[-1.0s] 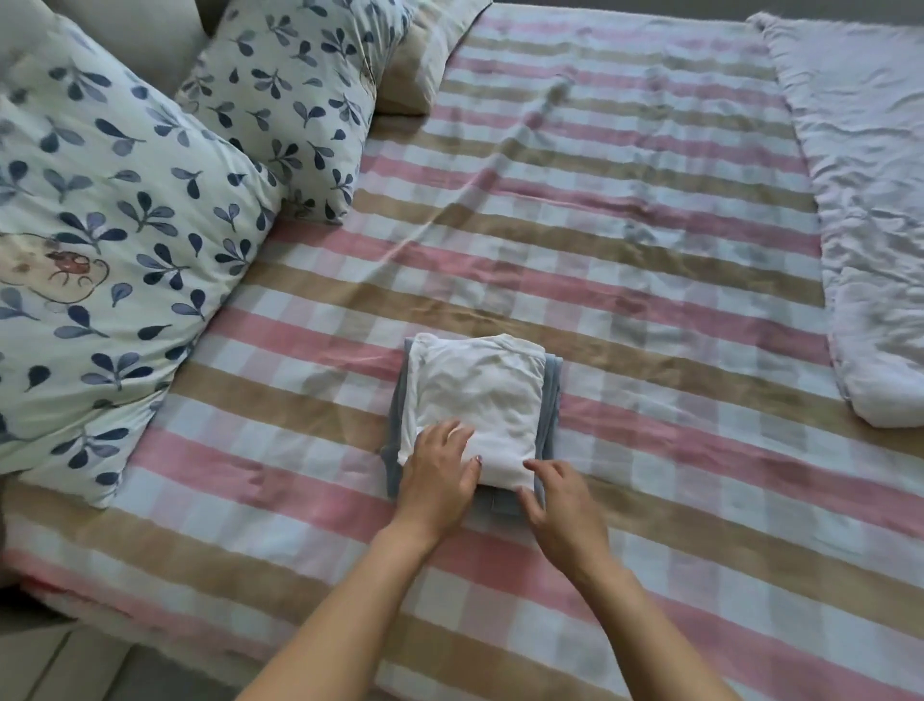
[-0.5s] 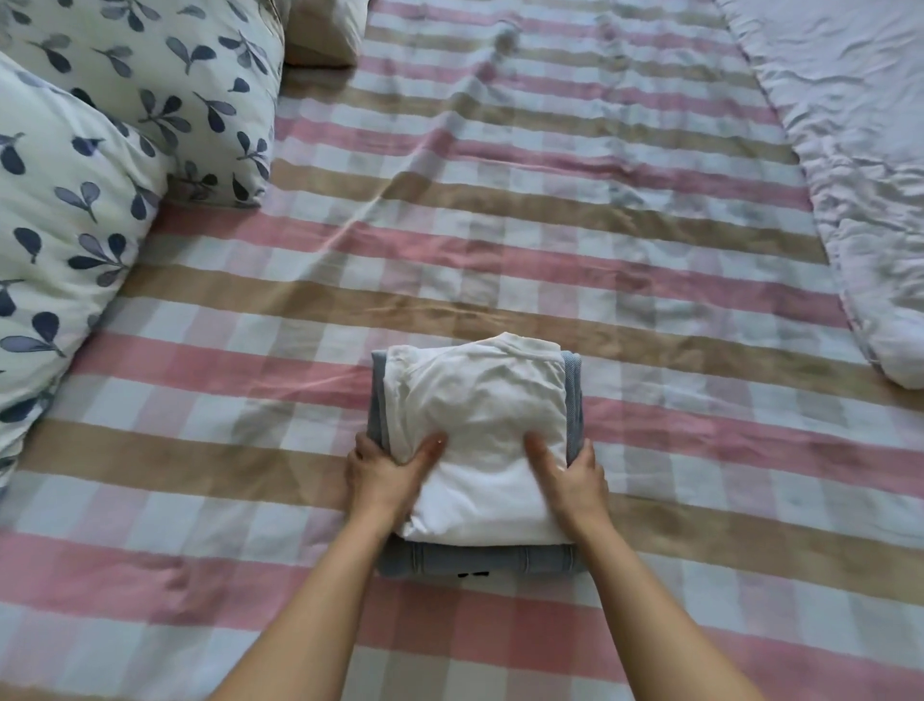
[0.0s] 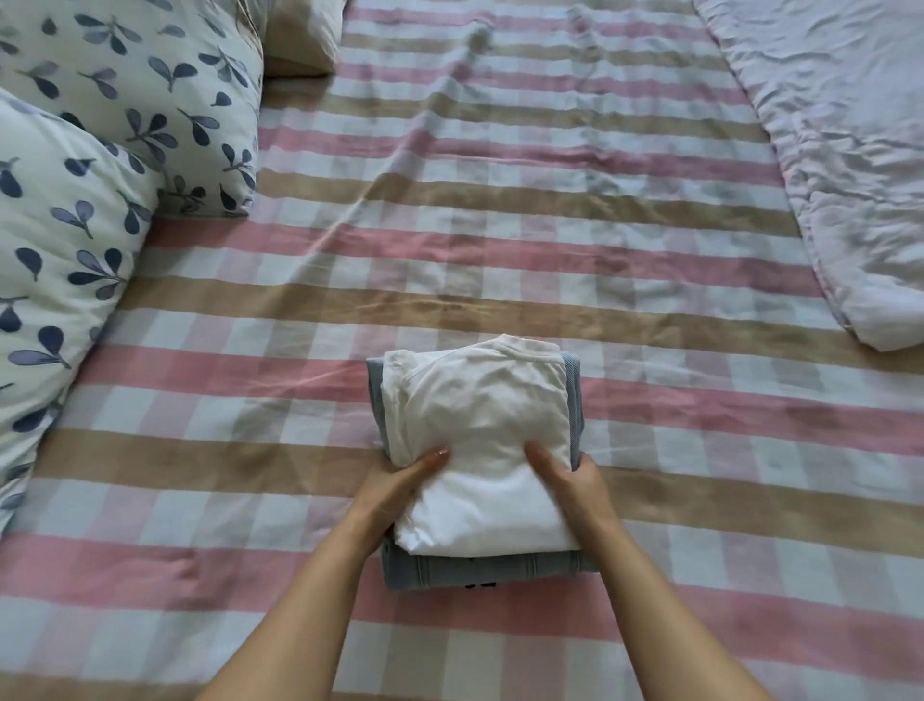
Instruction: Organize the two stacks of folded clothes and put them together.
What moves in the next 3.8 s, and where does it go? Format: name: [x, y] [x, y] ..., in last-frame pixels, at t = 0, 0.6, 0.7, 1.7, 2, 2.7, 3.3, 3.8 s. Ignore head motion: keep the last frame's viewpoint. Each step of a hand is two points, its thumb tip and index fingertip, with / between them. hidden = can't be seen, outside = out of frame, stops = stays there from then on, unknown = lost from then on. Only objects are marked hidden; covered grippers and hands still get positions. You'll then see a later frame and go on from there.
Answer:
stack of folded white and blue clothes: [479, 458] outside outside outside outside outside stops
left hand: [446, 451]/[427, 446] outside/[828, 609] outside outside outside outside outside outside
right hand: [521, 446]/[534, 452] outside outside outside outside outside outside outside

